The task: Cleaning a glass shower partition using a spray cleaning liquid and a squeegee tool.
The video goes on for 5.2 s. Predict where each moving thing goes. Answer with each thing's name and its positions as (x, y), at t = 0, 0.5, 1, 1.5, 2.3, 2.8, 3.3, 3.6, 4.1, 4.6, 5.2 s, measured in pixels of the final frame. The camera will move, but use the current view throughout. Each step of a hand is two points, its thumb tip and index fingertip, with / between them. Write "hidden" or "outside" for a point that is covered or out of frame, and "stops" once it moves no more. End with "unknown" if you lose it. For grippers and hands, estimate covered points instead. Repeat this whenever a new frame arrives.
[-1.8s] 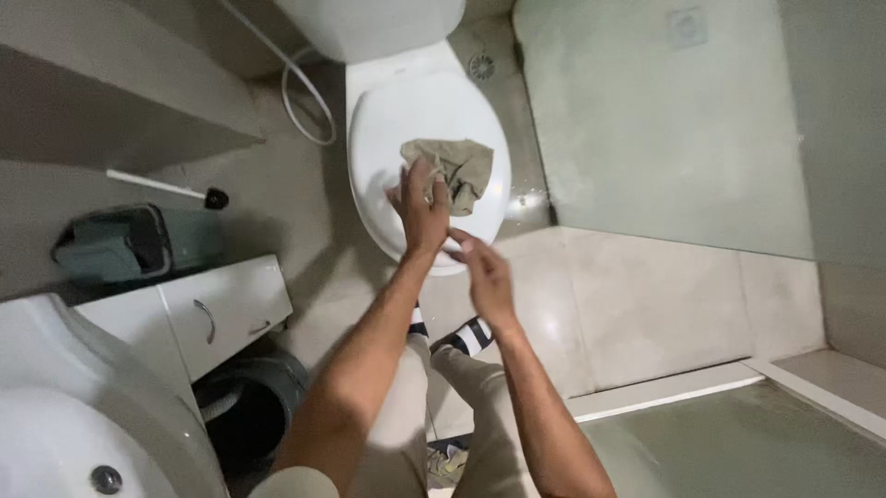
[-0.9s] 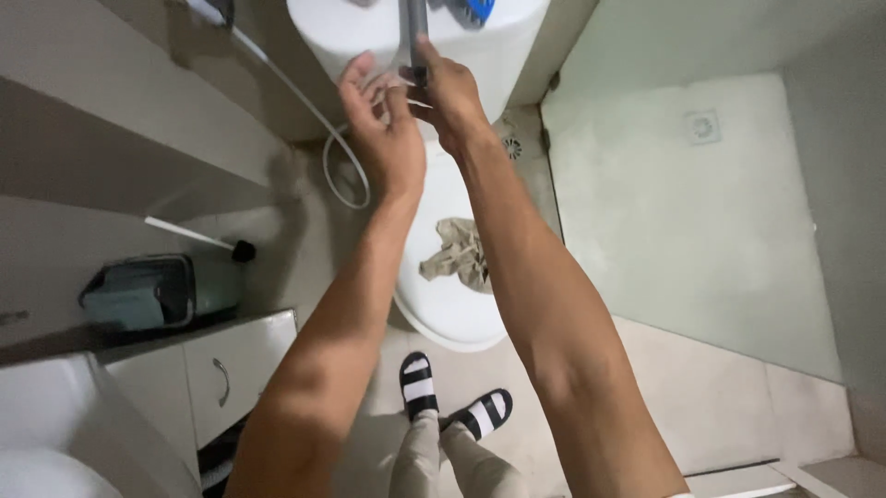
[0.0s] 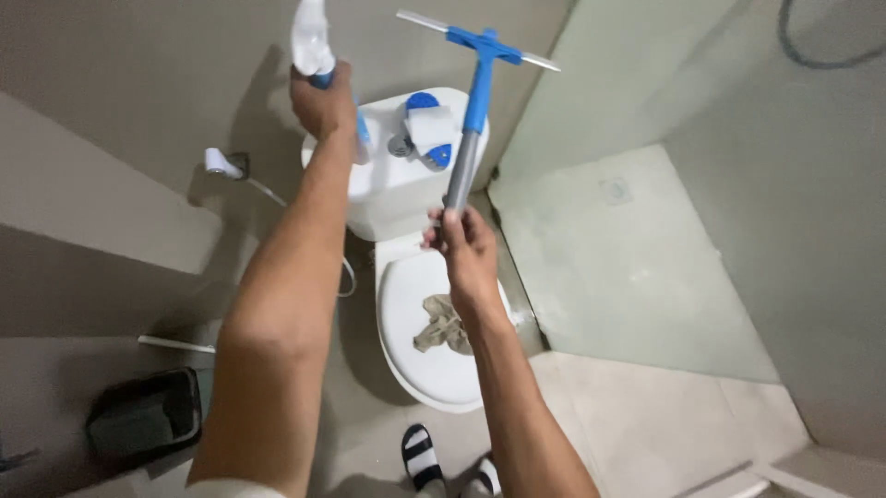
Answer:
blue squeegee with grey grip: (480, 90) (635, 229) (670, 284) (793, 313) outside outside outside outside outside outside outside
spray bottle of blue cleaner with white trigger head: (327, 76) (421, 151) (579, 307) (685, 232) outside (729, 88) (783, 3) outside outside (706, 269) (597, 256)
left hand: (341, 68)/(313, 57) (437, 146)/(416, 127) (620, 284)/(613, 268) (731, 239)/(761, 195) outside (809, 60)/(787, 51) outside outside outside (774, 286)/(770, 258) (651, 257)/(645, 247)
right hand: (448, 213)/(434, 212) (530, 305)/(545, 275) (618, 334)/(610, 332) (693, 341)/(691, 334) (811, 377)/(796, 374) (782, 343)/(761, 342) (756, 318)/(736, 315) (751, 340)/(735, 343) (770, 416)/(761, 412) (790, 451)/(773, 444) (780, 418)/(755, 412)

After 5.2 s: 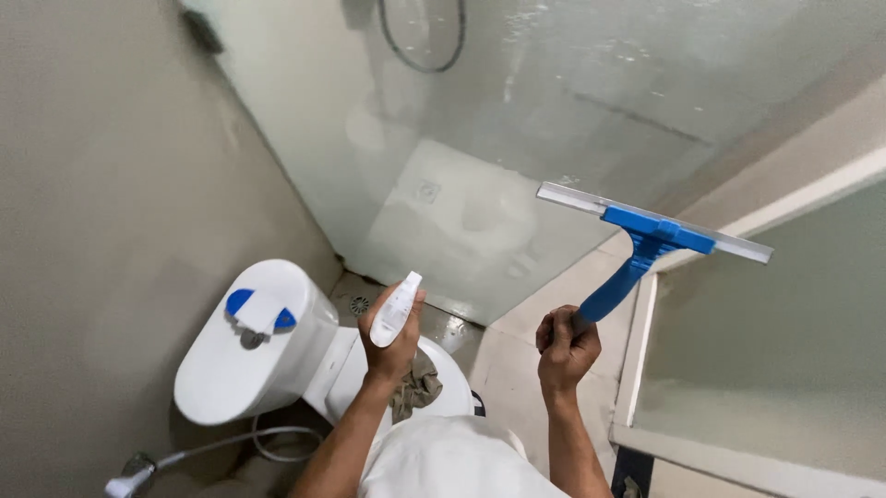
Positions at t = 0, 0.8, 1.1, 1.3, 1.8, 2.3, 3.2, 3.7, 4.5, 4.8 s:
blue squeegee with grey grip: (630, 273) (613, 140) outside outside (658, 15) (612, 120) (537, 242) (528, 251) (510, 275) (508, 267)
spray bottle of blue cleaner with white trigger head: (396, 321) (349, 328) (372, 311) (382, 314) (400, 318) (410, 326) (408, 345) (409, 347) (407, 347) (404, 341)
left hand: (424, 292)/(417, 288) (377, 302)/(370, 281) (401, 287)/(393, 267) (411, 292)/(405, 273) (428, 299)/(425, 280) (441, 309)/(437, 287) (440, 328)/(435, 308) (441, 330)/(434, 309) (439, 330)/(434, 309) (435, 325)/(428, 306)
right hand: (566, 310)/(554, 318) (560, 227)/(535, 223) (603, 104)/(573, 98) (604, 86)/(581, 80) (574, 131)/(557, 135) (556, 189)/(541, 195) (517, 278)/(504, 284) (509, 285)/(499, 289) (491, 322)/(493, 319) (493, 317)/(492, 316)

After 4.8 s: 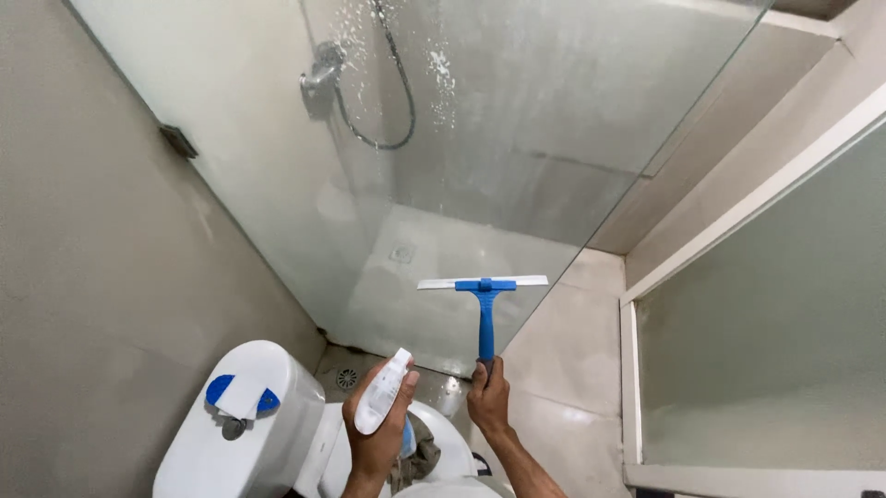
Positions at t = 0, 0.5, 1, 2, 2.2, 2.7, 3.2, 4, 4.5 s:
blue squeegee with grey grip: (486, 313) (496, 260) (545, 3) (504, 156) (501, 189) (491, 242) (490, 291) (493, 321) (487, 341)
spray bottle of blue cleaner with white trigger head: (386, 401) (385, 403) (375, 414) (379, 415) (379, 415) (385, 416) (386, 424) (401, 427) (407, 421)
left hand: (415, 380)/(407, 362) (411, 380)/(407, 363) (402, 391)/(396, 369) (407, 391)/(402, 374) (408, 390)/(404, 374) (412, 391)/(405, 374) (412, 399)/(406, 382) (425, 404)/(421, 387) (435, 398)/(429, 380)
right hand: (479, 365)/(478, 364) (477, 318)/(473, 318) (492, 119)/(491, 117) (471, 224)/(474, 232) (473, 246)/(473, 248) (476, 286)/(474, 286) (478, 328)/(476, 330) (484, 358)/(480, 366) (477, 383)/(486, 402)

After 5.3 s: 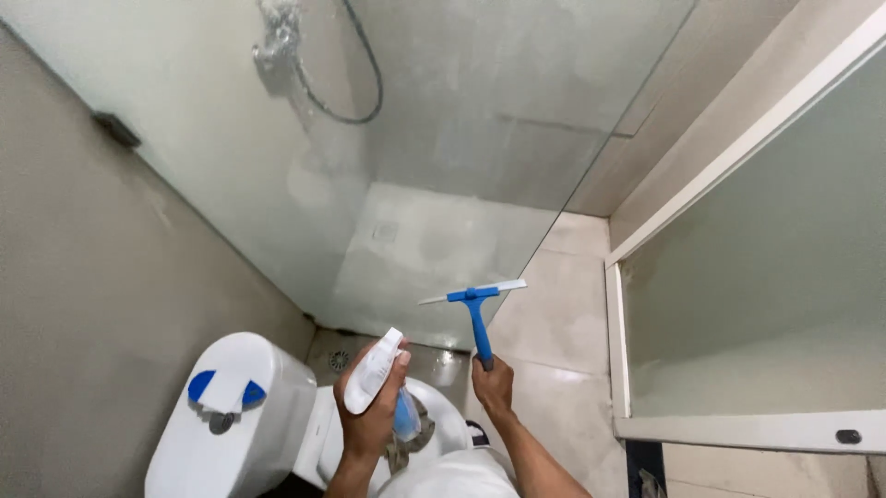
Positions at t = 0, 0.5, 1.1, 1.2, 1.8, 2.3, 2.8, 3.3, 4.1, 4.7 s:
blue squeegee with grey grip: (476, 318) (588, 155) (579, 159) (567, 178) (523, 262) (507, 308) (511, 317) (527, 289) (490, 271) (489, 288)
spray bottle of blue cleaner with white trigger head: (381, 382) (408, 355) (419, 355) (420, 356) (427, 370) (428, 376) (405, 380) (375, 387) (415, 381) (384, 391)
left hand: (405, 360)/(404, 344) (437, 335)/(432, 312) (451, 336)/(447, 316) (452, 338)/(447, 318) (460, 344)/(454, 332) (458, 352)/(452, 340) (432, 360)/(430, 340) (402, 366)/(400, 343) (440, 355)/(435, 339) (412, 366)/(409, 349)
right hand: (475, 359)/(478, 374) (561, 224)/(531, 242) (554, 217)/(532, 239) (546, 227)/(528, 249) (510, 285)/(496, 312) (502, 333)/(491, 364) (502, 350)/(487, 367) (512, 335)/(497, 345) (481, 305)/(474, 314) (481, 328)/(468, 345)

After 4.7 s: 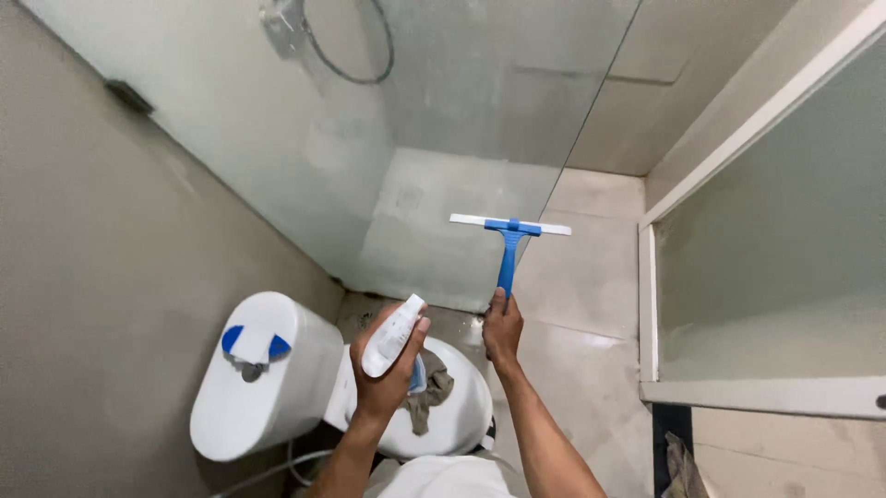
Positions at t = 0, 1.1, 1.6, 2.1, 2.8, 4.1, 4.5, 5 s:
blue squeegee with grey grip: (509, 252) outside (443, 113) (449, 216) (448, 252) (388, 85) (415, 178) (426, 210)
spray bottle of blue cleaner with white trigger head: (397, 347) (306, 353) (316, 348) (318, 347) (318, 351) (296, 358) stops
left hand: (424, 325)/(422, 308) (337, 342)/(336, 323) (344, 336)/(343, 318) (346, 335)/(346, 315) (346, 339)/(346, 319) (321, 343)/(322, 324) (325, 344)/(323, 328) (321, 346)/(319, 331)
right hand: (501, 291)/(488, 309) (392, 72)/(395, 89) (423, 165)/(421, 173) (437, 252)/(435, 259) (436, 291)/(428, 310) (371, 152)/(376, 163) (402, 220)/(404, 229) (415, 246)/(416, 261)

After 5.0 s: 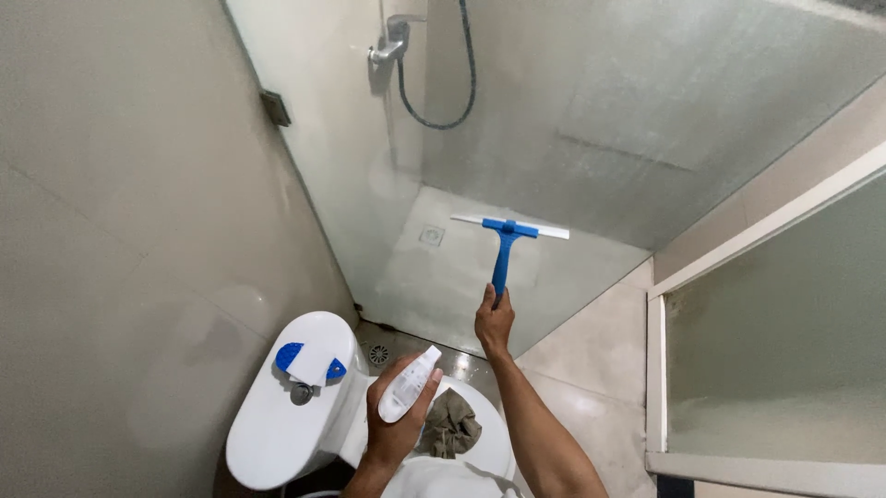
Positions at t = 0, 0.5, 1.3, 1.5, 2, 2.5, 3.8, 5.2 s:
blue squeegee with grey grip: (504, 252) (514, 267) outside outside (504, 71) (486, 204) (531, 266) (541, 265)
spray bottle of blue cleaner with white trigger head: (408, 393) (408, 391) (402, 385) (404, 380) (407, 366) (391, 358) (417, 370) (423, 377)
left hand: (438, 377)/(433, 361) (438, 377)/(435, 361) (430, 371)/(428, 351) (432, 367)/(430, 349) (436, 354)/(432, 334) (416, 337)/(414, 319) (444, 359)/(442, 343) (450, 361)/(448, 342)
right hand: (490, 285)/(485, 300) (503, 306)/(497, 323) (528, 9)/(518, 34) (516, 6)/(509, 29) (478, 134)/(479, 146) (472, 246)/(470, 256) (514, 306)/(505, 325) (520, 299)/(508, 314)

